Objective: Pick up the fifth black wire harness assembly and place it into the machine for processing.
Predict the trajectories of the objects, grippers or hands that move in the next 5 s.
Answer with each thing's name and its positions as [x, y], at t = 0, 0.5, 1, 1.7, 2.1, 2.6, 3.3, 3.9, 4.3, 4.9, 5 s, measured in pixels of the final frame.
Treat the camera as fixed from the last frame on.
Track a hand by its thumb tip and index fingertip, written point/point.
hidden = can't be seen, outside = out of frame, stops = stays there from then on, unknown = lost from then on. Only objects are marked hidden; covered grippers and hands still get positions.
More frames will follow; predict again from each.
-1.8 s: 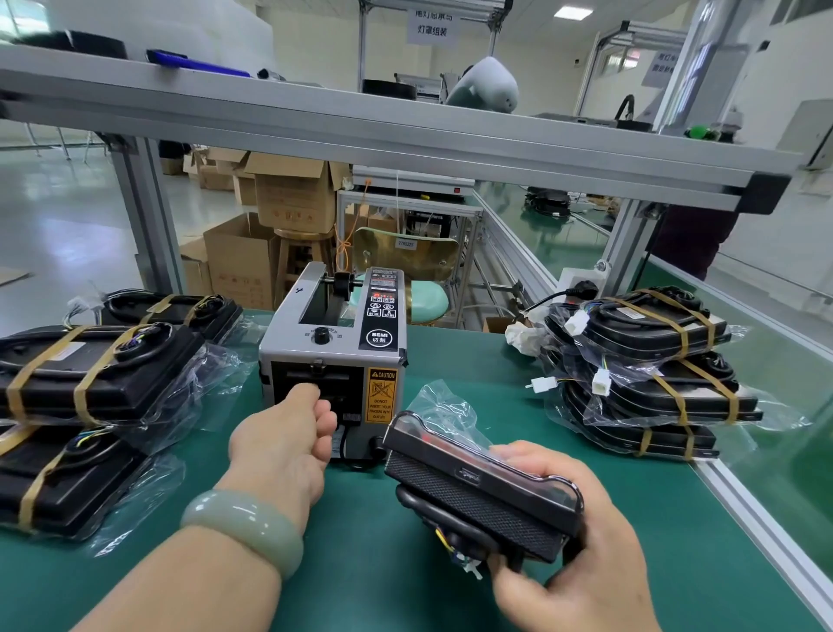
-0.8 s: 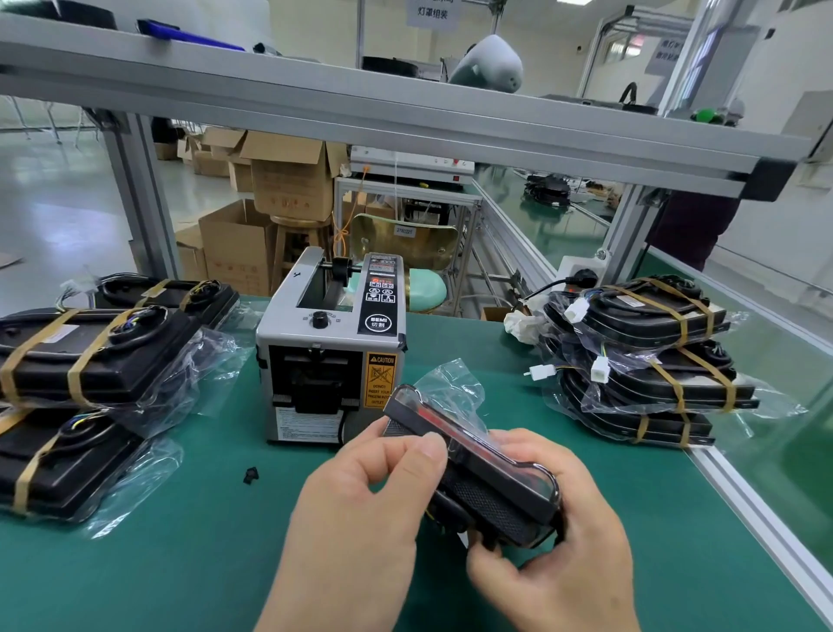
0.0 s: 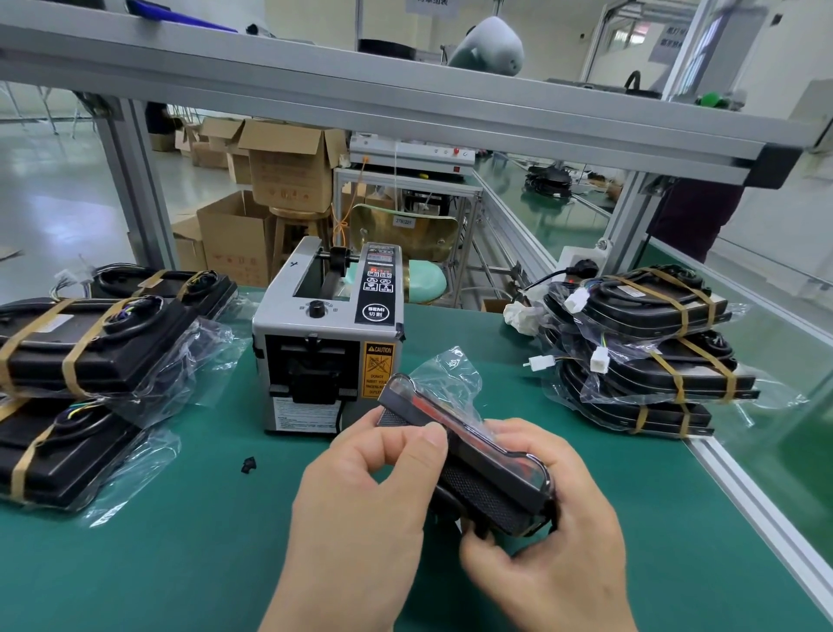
black and red lamp assembly with wire harness: [469, 460] [464, 459] [465, 459] [468, 460] [479, 454] [483, 482] [484, 482] [478, 484] [476, 487] [464, 505] [464, 507]
small piece of black tape: hidden hidden hidden hidden hidden hidden hidden hidden [323, 369] [406, 456] [410, 461]
left hand: [431, 435]/[448, 447] [429, 434]/[445, 457] [440, 426]/[449, 460] [481, 442]/[420, 420] [412, 402]/[396, 387] [429, 448]/[455, 424] [309, 381]/[313, 384] [311, 353]/[309, 364] [317, 372]/[320, 381] [399, 448]/[409, 443] [402, 451]/[411, 447]
right hand: [473, 526]/[479, 436] [470, 524]/[476, 435] [467, 523]/[480, 429] [468, 522]/[474, 432] [480, 518]/[487, 433] [488, 544]/[523, 366] [466, 541]/[464, 406] [457, 548]/[458, 433] [454, 554]/[457, 442] [439, 608]/[445, 469] [439, 609]/[445, 470]

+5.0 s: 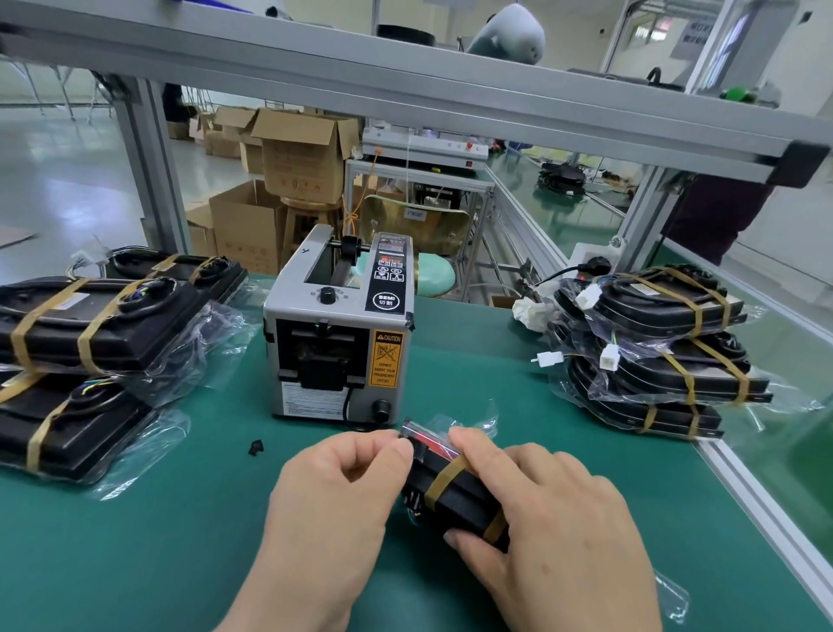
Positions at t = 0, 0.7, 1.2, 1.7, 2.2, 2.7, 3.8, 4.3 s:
black and red lamp assembly with wire harness: [469, 495] [469, 492] [467, 490] [474, 484] [497, 499] [475, 493] [465, 496] [463, 496]
small piece of black tape: hidden hidden hidden hidden hidden hidden [333, 357] [460, 491]
left hand: [409, 437]/[418, 434] [406, 438]/[416, 441] [416, 436]/[416, 452] [440, 431]/[450, 406] [399, 407]/[428, 395] [393, 393]/[423, 400] [324, 361]/[332, 373] [453, 483]/[464, 496]
right hand: [441, 595]/[451, 459] [443, 587]/[454, 451] [446, 579]/[457, 446] [451, 548]/[469, 411] [507, 619]/[529, 445] [535, 470]/[524, 478] [537, 478]/[522, 465] [515, 467]/[508, 441]

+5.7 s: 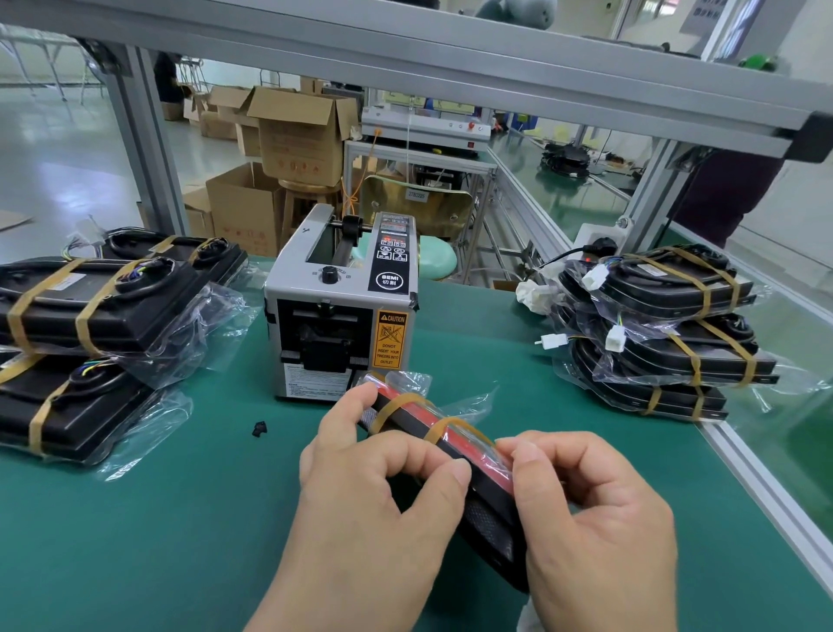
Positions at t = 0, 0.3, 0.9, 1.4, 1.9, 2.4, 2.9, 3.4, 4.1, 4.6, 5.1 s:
black and red lamp assembly with wire harness: [463, 476] [464, 476] [464, 476] [495, 470] [501, 458] [502, 460] [512, 465] [503, 446] [475, 444] [468, 453] [467, 450]
left hand: [471, 469]/[479, 453] [474, 477]/[474, 457] [480, 464]/[407, 400] [524, 458]/[521, 405] [486, 475]/[503, 376] [496, 478]/[509, 399] [508, 483]/[519, 409] [457, 466]/[450, 387] [325, 330]/[328, 341] [319, 326]/[324, 335] [399, 422]/[401, 422]
right hand: [515, 452]/[508, 432] [517, 449]/[510, 426] [522, 448]/[515, 430] [538, 431]/[533, 435] [533, 436]/[526, 428] [545, 413]/[541, 433] [529, 462]/[519, 403] [496, 487]/[540, 366] [461, 510]/[458, 395] [438, 516]/[454, 393] [452, 521]/[462, 386]

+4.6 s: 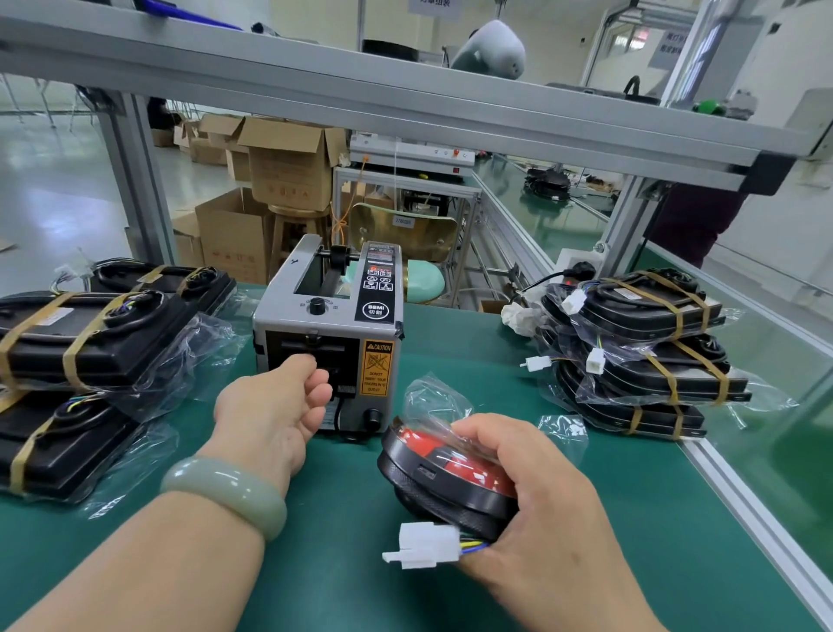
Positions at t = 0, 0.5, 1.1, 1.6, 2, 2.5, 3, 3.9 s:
black and red lamp assembly with wire harness: [453, 480] [451, 477] [447, 479] [446, 477] [446, 478] [446, 478] [446, 480] [441, 460]
small piece of black tape: hidden [387, 448] [418, 469] [422, 469] [420, 468] [422, 467] hidden hidden
left hand: [308, 354]/[313, 363] [383, 453]/[386, 451] [404, 469]/[423, 479] [410, 463]/[425, 489] [404, 460]/[426, 469] [407, 461]/[421, 473] [430, 464]/[415, 477] [345, 424]/[400, 441]
right hand: [424, 544]/[438, 421] [438, 549]/[445, 414] [429, 545]/[434, 423] [428, 544]/[436, 421] [432, 547]/[435, 427] [432, 545]/[435, 427] [430, 538]/[434, 428] [472, 523]/[470, 423]

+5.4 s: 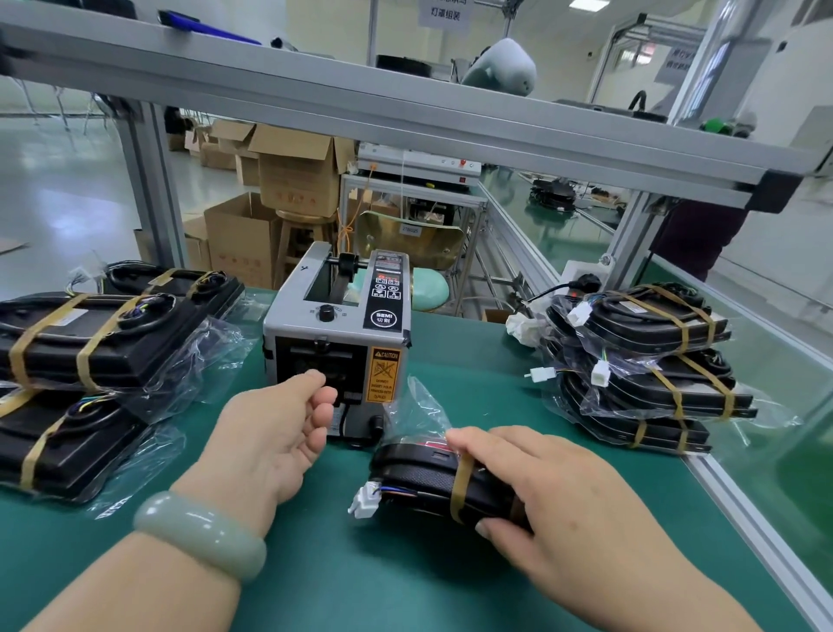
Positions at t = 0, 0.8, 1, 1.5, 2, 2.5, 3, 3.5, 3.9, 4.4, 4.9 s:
small piece of black tape: hidden [330, 367] [322, 374] [356, 391] [349, 392] [269, 314] stops
small piece of black tape: hidden hidden hidden hidden hidden hidden hidden hidden [350, 414] [415, 468] [428, 464]
left hand: [322, 371]/[327, 384] [321, 361]/[322, 371] [312, 372]/[315, 377] [346, 403]/[350, 398] [335, 389]/[349, 404] [261, 307]/[256, 329] [307, 365]/[310, 377] [310, 363]/[315, 374] [338, 408]/[344, 435] [403, 457]/[419, 479] [416, 445]/[433, 476]
right hand: [466, 522]/[438, 424] [466, 540]/[435, 436] [473, 552]/[437, 446] [482, 564]/[449, 448] [457, 523]/[450, 419] [461, 531]/[445, 431] [467, 528]/[451, 431] [453, 523]/[438, 423] [448, 535]/[442, 423] [424, 518]/[432, 412] [425, 519]/[432, 417]

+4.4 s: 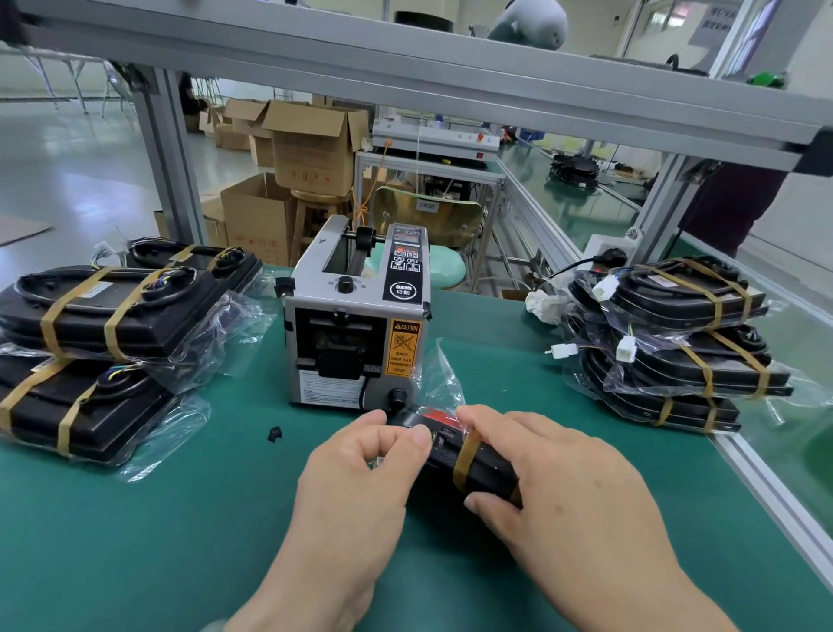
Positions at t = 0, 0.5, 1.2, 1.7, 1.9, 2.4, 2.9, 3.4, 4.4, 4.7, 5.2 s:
black and red lamp assembly with wire harness: [469, 456] [469, 455] [469, 456] [469, 455] [481, 450] [503, 463] [502, 479] [501, 474] [493, 488] [501, 478] [497, 470]
small piece of black tape: hidden hidden hidden hidden hidden hidden hidden hidden [342, 342] [353, 393] [488, 456]
left hand: [424, 428]/[440, 450] [437, 417]/[454, 447] [440, 415]/[453, 453] [458, 414]/[406, 381] [452, 399]/[436, 372] [427, 381]/[433, 363] [393, 401]/[404, 382] [334, 337]/[334, 345] [331, 344]/[334, 352] [353, 386]/[353, 412] [476, 475]/[483, 463]
right hand: [446, 488]/[454, 383] [447, 489]/[454, 389] [447, 486]/[451, 387] [447, 482]/[456, 383] [470, 492]/[487, 384] [514, 542]/[555, 424] [516, 569]/[547, 457] [502, 566]/[543, 458] [489, 573]/[533, 464] [509, 564]/[541, 449] [488, 528]/[511, 419]

